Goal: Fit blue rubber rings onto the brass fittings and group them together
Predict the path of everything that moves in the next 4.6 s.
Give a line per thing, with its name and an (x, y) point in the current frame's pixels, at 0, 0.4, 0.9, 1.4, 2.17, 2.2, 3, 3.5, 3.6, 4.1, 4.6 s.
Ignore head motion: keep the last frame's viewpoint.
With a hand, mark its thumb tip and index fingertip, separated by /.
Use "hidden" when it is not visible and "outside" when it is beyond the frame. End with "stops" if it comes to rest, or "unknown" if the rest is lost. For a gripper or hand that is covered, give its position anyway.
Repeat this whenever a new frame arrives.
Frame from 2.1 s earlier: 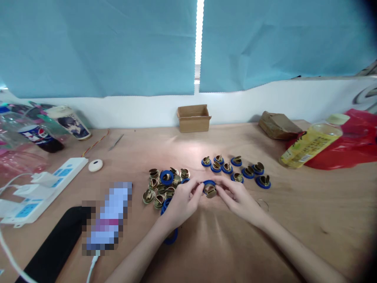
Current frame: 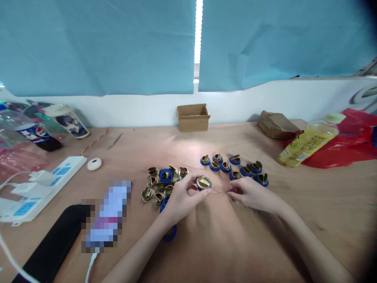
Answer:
brass fitting with blue rubber ring: (204, 183) (204, 183) (204, 183) (205, 184) (204, 184) (204, 184) (215, 203) (215, 201) (214, 198) (212, 193) (214, 197)
thin wire retaining ring: (219, 191) (219, 191) (217, 191) (218, 191) (215, 190) (215, 190) (219, 188) (219, 188) (219, 187) (219, 183) (216, 189)
left hand: (208, 190)/(206, 178) (208, 190)/(206, 177) (209, 191)/(207, 178) (209, 192)/(207, 179) (209, 192)/(207, 179) (209, 192)/(207, 179) (219, 214)/(223, 200) (221, 210)/(223, 198) (219, 207)/(220, 194) (217, 203)/(217, 189) (221, 212)/(219, 192)
right hand: (231, 192)/(234, 198) (225, 191)/(231, 190) (223, 192)/(228, 189) (224, 193)/(228, 189) (220, 193)/(220, 195) (219, 193)/(219, 194) (225, 181)/(222, 185) (225, 182)/(224, 185) (226, 181)/(224, 185) (220, 179)/(223, 184) (215, 187)/(221, 193)

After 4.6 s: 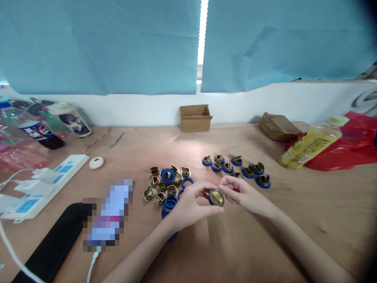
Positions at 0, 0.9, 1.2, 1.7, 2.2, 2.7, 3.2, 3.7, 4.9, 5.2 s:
brass fitting with blue rubber ring: (216, 197) (213, 194) (212, 192) (211, 191) (208, 191) (210, 194) (209, 194) (210, 195) stops
left hand: (224, 212)/(221, 193) (220, 205)/(215, 187) (220, 203)/(214, 185) (218, 201)/(213, 185) (213, 198)/(211, 186) (212, 199)/(216, 188) (211, 197)/(215, 185) (214, 199)/(216, 186) (204, 199)/(216, 189) (207, 198)/(217, 189)
right hand: (218, 187)/(223, 194) (225, 189)/(223, 183) (224, 186)/(221, 183) (223, 182)/(221, 178) (222, 183)/(223, 188) (216, 190)/(221, 199) (211, 199)/(220, 202) (210, 203)/(216, 203) (212, 203)/(220, 212) (212, 203)/(222, 213)

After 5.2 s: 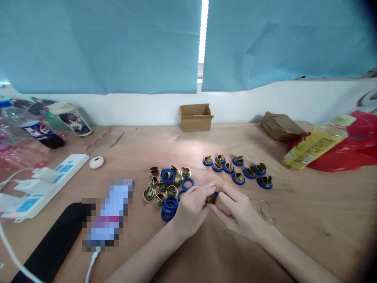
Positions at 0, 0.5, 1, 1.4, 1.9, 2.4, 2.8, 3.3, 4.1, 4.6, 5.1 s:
brass fitting with blue rubber ring: (212, 197) (212, 198) (212, 198) (212, 197) (212, 199) (214, 197) (213, 196) (209, 192) (210, 191) stops
left hand: (208, 199)/(218, 190) (210, 199)/(218, 192) (210, 199)/(219, 190) (217, 203)/(217, 187) (216, 202)/(217, 188) (216, 202)/(220, 186) (222, 207)/(214, 186) (219, 200)/(213, 186) (213, 195)/(212, 183) (213, 196)/(212, 182) (215, 198)/(213, 181)
right hand: (213, 204)/(222, 214) (213, 204)/(222, 214) (213, 204)/(218, 212) (212, 206)/(216, 205) (217, 199)/(214, 192) (213, 195)/(216, 193) (210, 191)/(213, 194) (215, 182)/(220, 191) (217, 182)/(222, 190) (216, 193)/(217, 192) (217, 191)/(215, 193)

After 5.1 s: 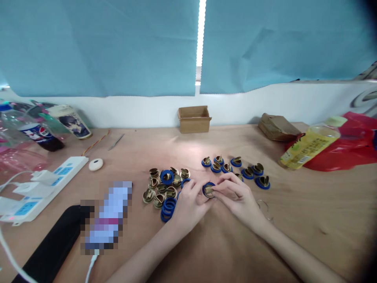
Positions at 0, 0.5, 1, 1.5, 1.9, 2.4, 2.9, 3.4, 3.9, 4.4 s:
left hand: (214, 198)/(211, 182) (210, 188)/(213, 180) (206, 182)/(210, 185) (209, 186)/(211, 192) (209, 185)/(211, 191) (212, 188)/(213, 186) (213, 190)/(214, 187) (214, 189)/(215, 185) (211, 185)/(219, 200) (213, 186)/(220, 202)
right hand: (215, 192)/(214, 193) (218, 185)/(223, 186) (218, 184)/(214, 181) (214, 188)/(214, 194) (214, 185)/(216, 193) (214, 185)/(217, 193) (214, 187)/(215, 192) (213, 186)/(210, 186) (214, 181)/(221, 195) (210, 187)/(212, 197)

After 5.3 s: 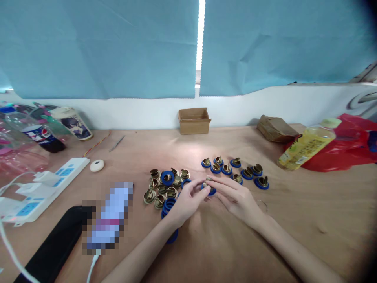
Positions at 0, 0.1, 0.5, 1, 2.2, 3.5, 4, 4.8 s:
brass fitting with blue rubber ring: (209, 187) (209, 187) (208, 188) (207, 188) (212, 190) (222, 178) stops
left hand: (213, 187)/(213, 180) (213, 188)/(213, 179) (214, 197)/(211, 181) (210, 195)/(212, 180) (209, 200)/(216, 185) (207, 196)/(210, 201) stops
right hand: (218, 193)/(206, 184) (218, 193)/(207, 183) (219, 190)/(213, 184) (217, 193)/(214, 190) (219, 192)/(219, 193) (227, 176)/(227, 178) (222, 176)/(222, 178) (223, 179)/(222, 181)

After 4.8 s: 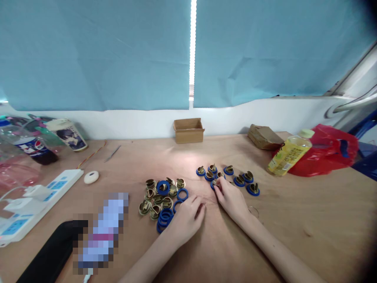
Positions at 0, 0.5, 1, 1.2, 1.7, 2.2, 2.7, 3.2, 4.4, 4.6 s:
blue rubber ring: (182, 195) (182, 195) (182, 195) (182, 195) (185, 197) (189, 198) (192, 200) (199, 193) (202, 198) (203, 196)
brass fitting: (180, 183) (180, 183) (180, 183) (180, 183) (182, 185) (184, 187) (185, 188) (186, 192) (199, 198) (202, 197)
left hand: (203, 206)/(205, 212) (204, 207)/(204, 213) (204, 209)/(204, 213) (203, 208)/(204, 214) (185, 192)/(188, 178) (182, 191)/(189, 190) (184, 192)/(190, 189) (186, 193)/(192, 184) (206, 205)/(204, 192) (208, 206)/(207, 190)
right hand: (218, 187)/(217, 189) (218, 188)/(217, 187) (223, 184)/(221, 181) (218, 186)/(217, 186) (205, 204)/(202, 205) (195, 209)/(184, 201) (193, 207)/(193, 207) (200, 198)/(196, 185) (205, 193)/(203, 192) (206, 190)/(208, 191)

